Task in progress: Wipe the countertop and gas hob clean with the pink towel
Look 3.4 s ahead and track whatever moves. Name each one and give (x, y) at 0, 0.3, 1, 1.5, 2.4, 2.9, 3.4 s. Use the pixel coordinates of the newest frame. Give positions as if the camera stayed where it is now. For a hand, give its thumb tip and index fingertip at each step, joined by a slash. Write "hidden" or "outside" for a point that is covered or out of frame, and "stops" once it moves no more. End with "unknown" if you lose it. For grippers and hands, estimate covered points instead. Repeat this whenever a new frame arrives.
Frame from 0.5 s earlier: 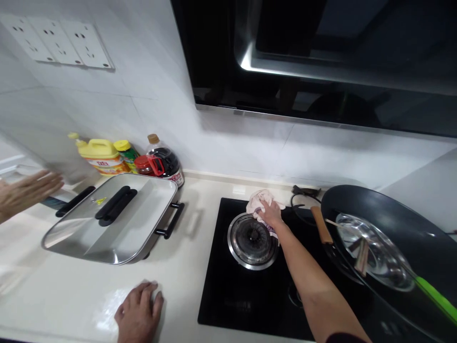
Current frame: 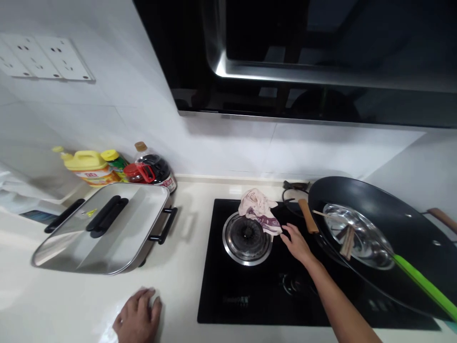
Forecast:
pink towel: (258, 209) (258, 209) (261, 208) (269, 210) (281, 222) (287, 230) (260, 203)
right hand: (282, 234)/(280, 227) (303, 251)/(297, 244) (341, 285)/(349, 282) (344, 288)/(355, 288) (345, 289)/(356, 291) stops

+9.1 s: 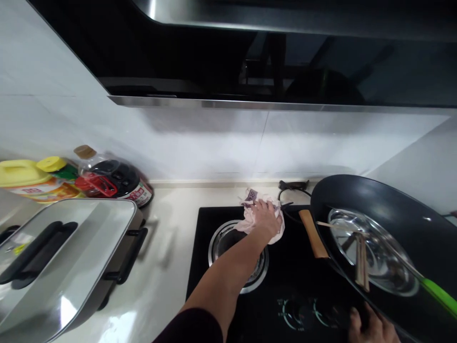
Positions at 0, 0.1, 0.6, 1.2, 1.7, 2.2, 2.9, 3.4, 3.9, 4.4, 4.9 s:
pink towel: (261, 216) (264, 218) (285, 253) (261, 309) (202, 282) (215, 216) (265, 222) (283, 262) (257, 312) (213, 295) (201, 250)
left hand: (280, 217)/(268, 201) (283, 221)/(271, 204) (308, 270)/(297, 242) (283, 338)/(278, 299) (213, 291)/(216, 267) (232, 216)/(224, 203) (283, 229)/(274, 213) (303, 288)/(294, 259) outside/(273, 303) (229, 311)/(231, 286) (210, 253)/(217, 241)

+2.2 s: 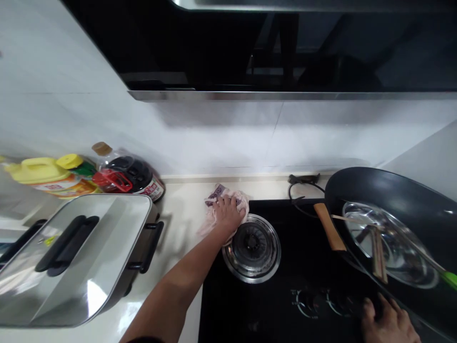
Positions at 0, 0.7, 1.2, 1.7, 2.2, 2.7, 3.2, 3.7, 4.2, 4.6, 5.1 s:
pink towel: (226, 210) (275, 215) (295, 253) (271, 300) (229, 284) (214, 242) (247, 207) (271, 220) (296, 252) (282, 291) (256, 342)
left hand: (243, 209)/(234, 197) (294, 222)/(284, 206) (316, 278)/(306, 251) (294, 329)/(286, 292) (244, 299)/(245, 276) (223, 245)/(229, 233) (262, 221)/(261, 202) (278, 245)/(290, 224) (296, 285)/(316, 270) outside/(304, 312) outside/(262, 334)

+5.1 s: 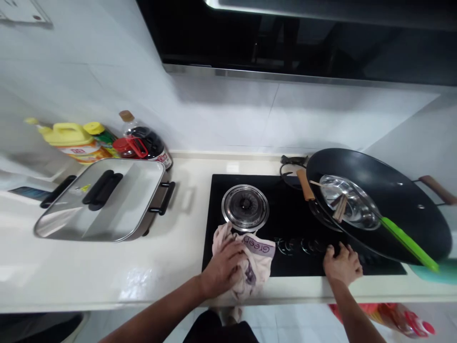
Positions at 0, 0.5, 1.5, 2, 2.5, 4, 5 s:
pink towel: (243, 262) (241, 263) (249, 264) (253, 261) (245, 262) (245, 328) (242, 306)
left hand: (239, 270)/(248, 257) (215, 263)/(217, 247) (157, 261)/(153, 253) (157, 261)/(153, 253) (157, 261)/(153, 253) outside (82, 291)/(91, 270)
right hand: (332, 247)/(339, 242) (233, 277)/(242, 247) (255, 256)/(261, 233) (250, 252)/(253, 239) (269, 245)/(272, 231) (285, 329)/(286, 335) (379, 288)/(361, 274)

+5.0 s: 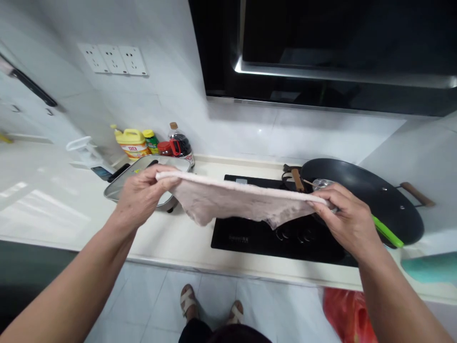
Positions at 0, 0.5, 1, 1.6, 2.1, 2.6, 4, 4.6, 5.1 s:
pink towel: (241, 200) (237, 257) (237, 232) (237, 233) (251, 233) (231, 231) (268, 223) (289, 261) (340, 247)
left hand: (177, 176)/(176, 176) (190, 288)/(190, 293) (202, 215)/(199, 214) (201, 239)/(197, 235) (190, 247)/(188, 244) (180, 237)/(181, 235) (180, 227)/(176, 223) stops
right hand: (314, 201)/(308, 199) (277, 298)/(276, 303) (277, 227)/(273, 223) (268, 242)/(270, 240) (279, 222)/(281, 221) (226, 233)/(228, 221) (258, 217)/(265, 211) (291, 266)/(285, 258) (335, 238)/(342, 233)

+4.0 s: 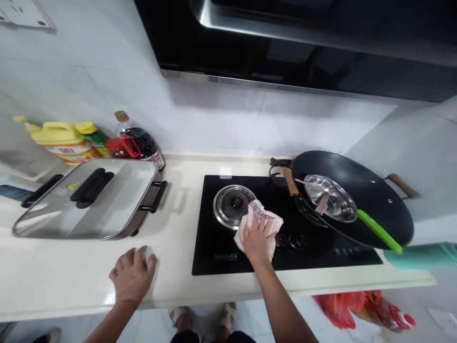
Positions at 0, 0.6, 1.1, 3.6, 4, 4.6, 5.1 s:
pink towel: (258, 232) (283, 273) (332, 249) hidden hidden (249, 255) (236, 248)
right hand: (247, 227)/(254, 218) (286, 280)/(279, 270) (327, 240)/(333, 232) unknown

